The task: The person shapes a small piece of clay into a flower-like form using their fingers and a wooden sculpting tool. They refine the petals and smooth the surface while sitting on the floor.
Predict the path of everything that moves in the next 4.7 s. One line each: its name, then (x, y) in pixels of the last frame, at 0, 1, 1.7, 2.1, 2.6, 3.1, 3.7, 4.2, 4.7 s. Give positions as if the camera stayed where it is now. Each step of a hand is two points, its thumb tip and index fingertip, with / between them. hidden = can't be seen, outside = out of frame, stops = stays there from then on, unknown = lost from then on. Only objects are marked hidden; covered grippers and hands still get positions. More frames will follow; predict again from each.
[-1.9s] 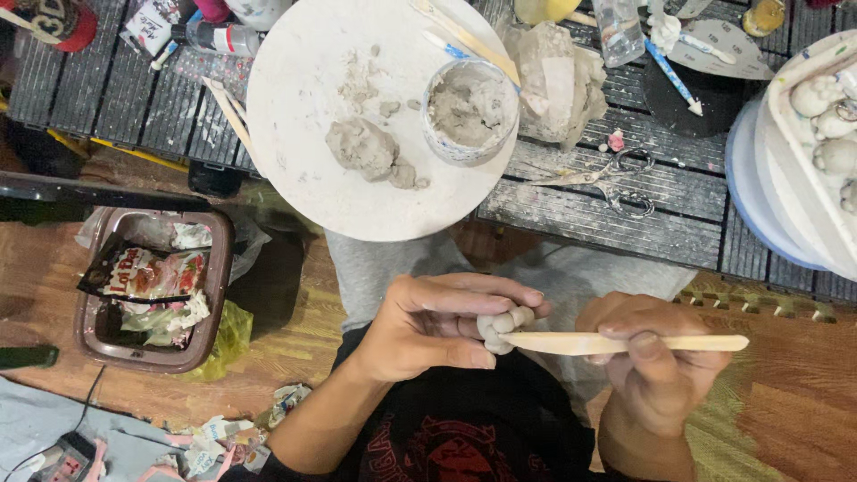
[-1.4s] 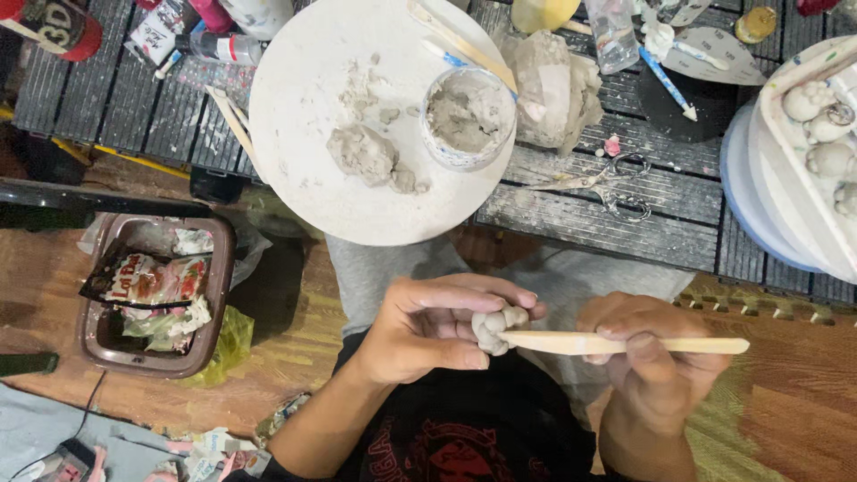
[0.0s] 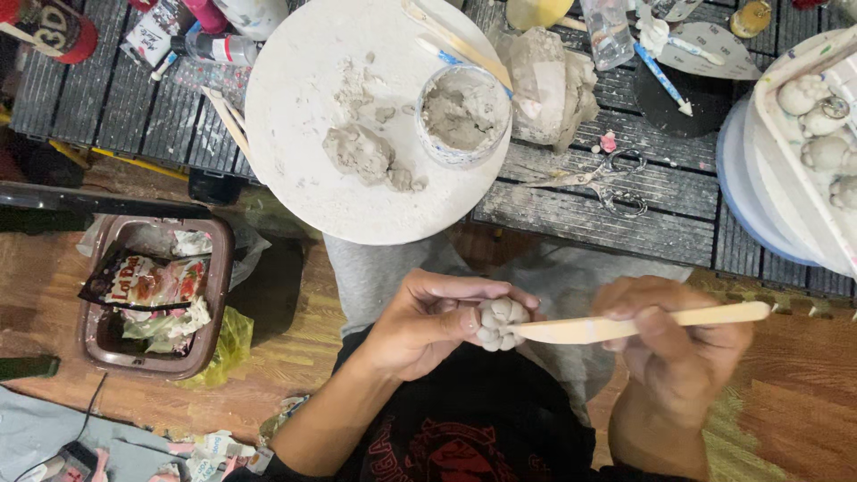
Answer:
small gray clay figure with petals: (501, 324) (505, 320) (506, 333) (508, 334) (506, 337) (507, 347) (506, 335) (513, 303) (513, 304)
wooden sculpting knife: (636, 323) (628, 331) (623, 328) (646, 329) (620, 327) (628, 334) (641, 326) (654, 308) (629, 322)
left hand: (471, 319)/(505, 289) (475, 309)/(511, 288) (484, 310)/(515, 299) (488, 308)/(518, 299) (492, 306)/(521, 310) (495, 316)/(522, 318) (484, 310)/(520, 304) (481, 291)/(506, 268) (488, 317)/(516, 271)
right hand: (654, 317)/(626, 318) (646, 321)/(620, 319) (637, 319)/(615, 315) (655, 316)/(631, 320) (630, 316)/(609, 315) (642, 328)/(621, 329) (657, 318)/(634, 324) (675, 306)/(646, 297) (644, 319)/(629, 309)

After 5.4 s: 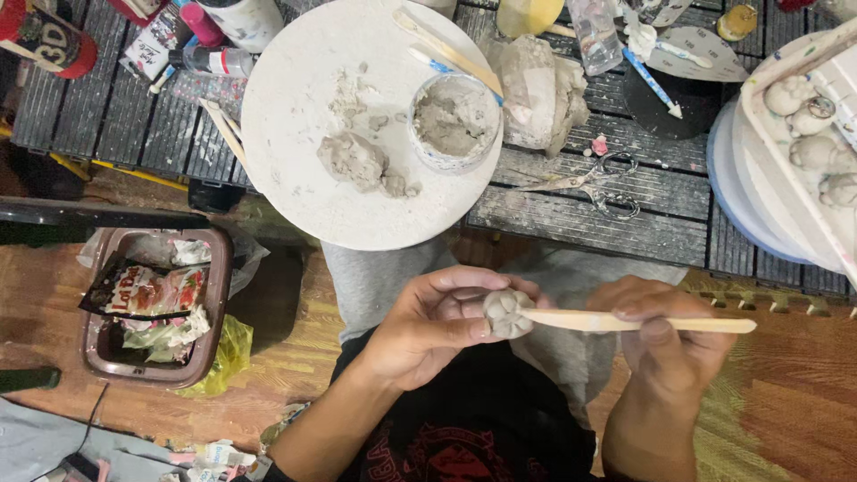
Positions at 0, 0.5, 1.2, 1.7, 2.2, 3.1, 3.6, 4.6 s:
wooden sculpting knife: (636, 321) (609, 321) (631, 326) (624, 325) (625, 329) (640, 335) (623, 333) (628, 336)
left hand: (484, 326)/(505, 280) (472, 299)/(496, 273) (472, 309)/(496, 284) (477, 307)/(503, 284) (477, 308)/(497, 283) (477, 310)/(496, 282) (475, 326)/(495, 290) (472, 334)/(481, 302)
right hand: (655, 332)/(630, 321) (631, 325)/(607, 316) (649, 316)/(625, 322) (639, 320)/(618, 317) (642, 323)/(620, 319) (656, 327)/(631, 323) (640, 325)/(619, 324) (646, 331)/(621, 326)

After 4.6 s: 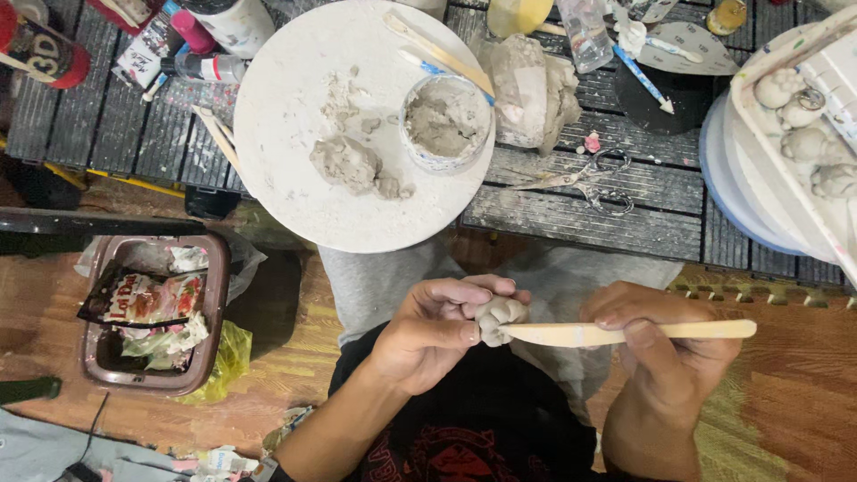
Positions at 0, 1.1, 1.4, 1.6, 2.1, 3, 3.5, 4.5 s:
small gray clay figure with petals: (498, 320) (492, 323) (492, 321) (492, 321) (490, 321) (511, 327) (508, 339) (507, 343)
wooden sculpting knife: (625, 332) (624, 337) (610, 338) (617, 338) (611, 341) (640, 353) (625, 348) (646, 360)
left hand: (470, 334)/(478, 301) (468, 319)/(489, 289) (464, 319)/(485, 290) (463, 320)/(484, 291) (461, 320)/(481, 286) (477, 341)/(506, 290) (479, 346)/(498, 301) (480, 365)/(487, 313)
right hand: (642, 326)/(618, 322) (643, 335)/(622, 339) (631, 338)/(611, 334) (636, 334)/(614, 335) (630, 340)/(611, 338) (663, 352)/(628, 349) (642, 338)/(622, 329) (672, 354)/(638, 352)

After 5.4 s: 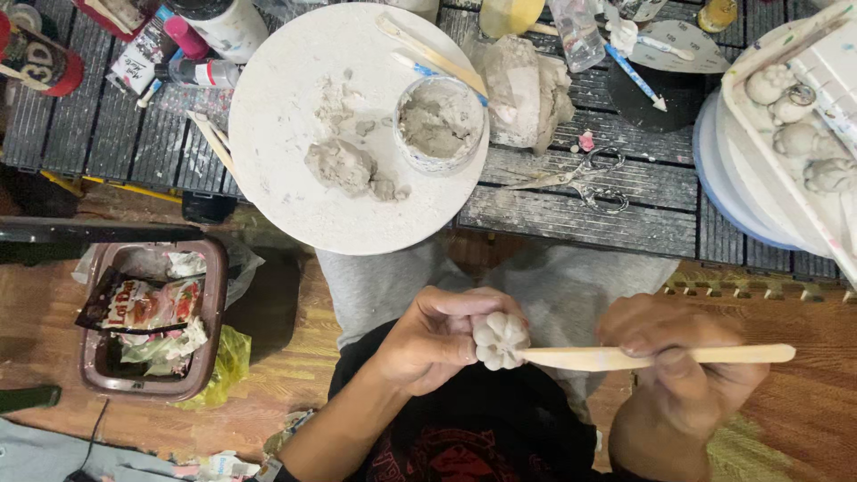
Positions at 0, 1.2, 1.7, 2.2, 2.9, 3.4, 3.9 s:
small gray clay figure with petals: (501, 340) (480, 295) (482, 305) (485, 311) (478, 306) (454, 285) (442, 252)
wooden sculpting knife: (652, 356) (630, 365) (622, 363) (640, 367) (585, 267) (489, 219) (543, 225)
left hand: (467, 349)/(486, 300) (444, 295)/(493, 264) (448, 300)/(495, 271) (453, 304)/(493, 276) (462, 313)/(490, 248) (434, 293)/(457, 256) (417, 248)/(440, 226)
right hand: (673, 356)/(639, 348) (641, 371)/(622, 353) (627, 379)/(610, 353) (657, 377)/(634, 358) (588, 283)/(578, 264) (487, 226)/(480, 211) (539, 228)/(535, 214)

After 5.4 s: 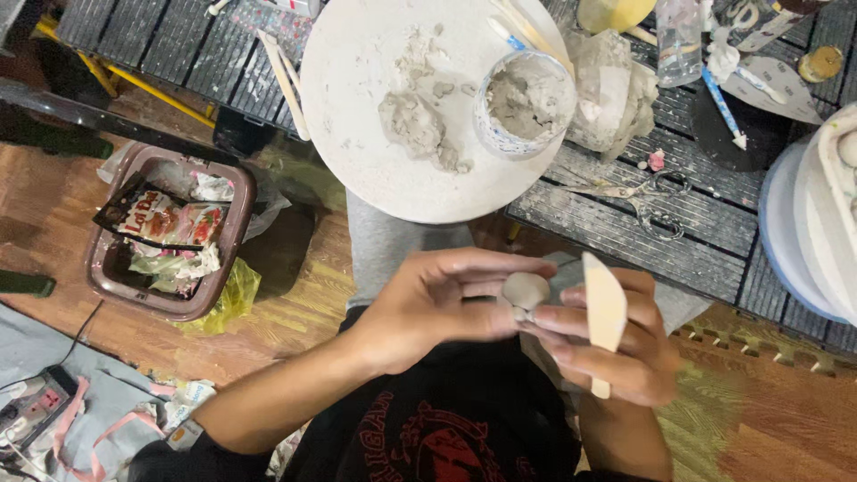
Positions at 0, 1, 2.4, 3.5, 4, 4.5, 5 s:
small gray clay figure with petals: (524, 296) (516, 326) (515, 313) (517, 353) (522, 338) (527, 355) (524, 358)
wooden sculpting knife: (604, 323) (635, 432) (660, 428) (686, 407) (693, 440) (695, 427) (691, 433)
left hand: (507, 322)/(536, 266) (525, 370)/(519, 313) (528, 354)/(526, 290) (521, 399)/(544, 343) (534, 365)/(537, 323) (528, 375)/(541, 337) (526, 388)/(535, 341)
right hand: (521, 338)/(564, 345) (655, 481)/(656, 438) (700, 465)/(679, 415) (676, 417)/(655, 391) (720, 432)/(700, 409) (706, 416)/(674, 383) (703, 449)/(665, 403)

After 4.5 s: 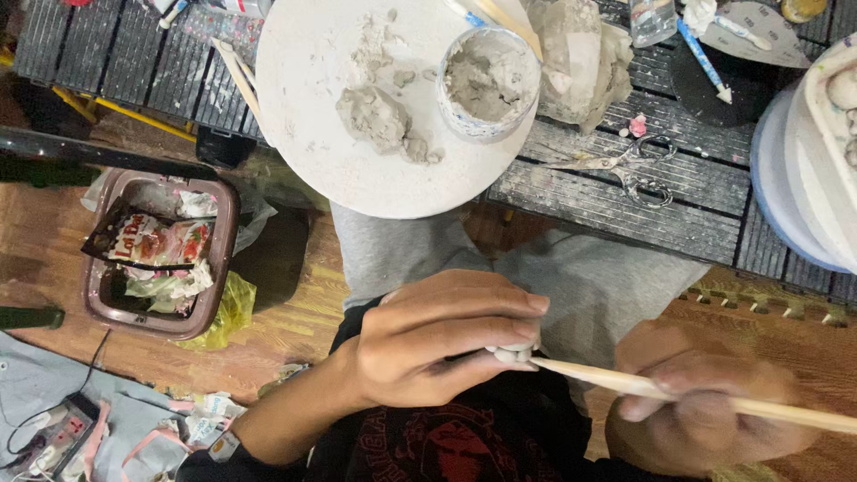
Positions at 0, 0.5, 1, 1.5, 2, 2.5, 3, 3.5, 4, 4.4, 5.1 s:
small gray clay figure with petals: (514, 344) (511, 347) (512, 348) (517, 352) (515, 344) (512, 316) (504, 257) (504, 260) (502, 266) (505, 270) (505, 287)
wooden sculpting knife: (696, 396) (692, 404) (710, 405) (685, 337) (679, 314) (664, 284) (625, 233) (627, 227) (616, 239) (619, 244) (605, 270)
left hand: (519, 363)/(526, 325) (517, 377)/(520, 329) (521, 378)/(522, 323) (521, 373)/(527, 319) (522, 373)/(524, 299) (527, 347)/(535, 283) (511, 286)/(519, 231) (507, 287)/(515, 232) (506, 295)/(514, 239) (510, 298)/(520, 244) (513, 309)/(518, 255)
right hand: (706, 385)/(674, 354) (704, 420)/(663, 376) (755, 421)/(699, 390) (689, 334)/(651, 327) (693, 311)/(651, 308) (674, 275)/(640, 282) (627, 224)/(600, 229) (645, 210)/(609, 222) (631, 223)/(602, 238) (641, 236)/(604, 244) (616, 281)/(599, 267)

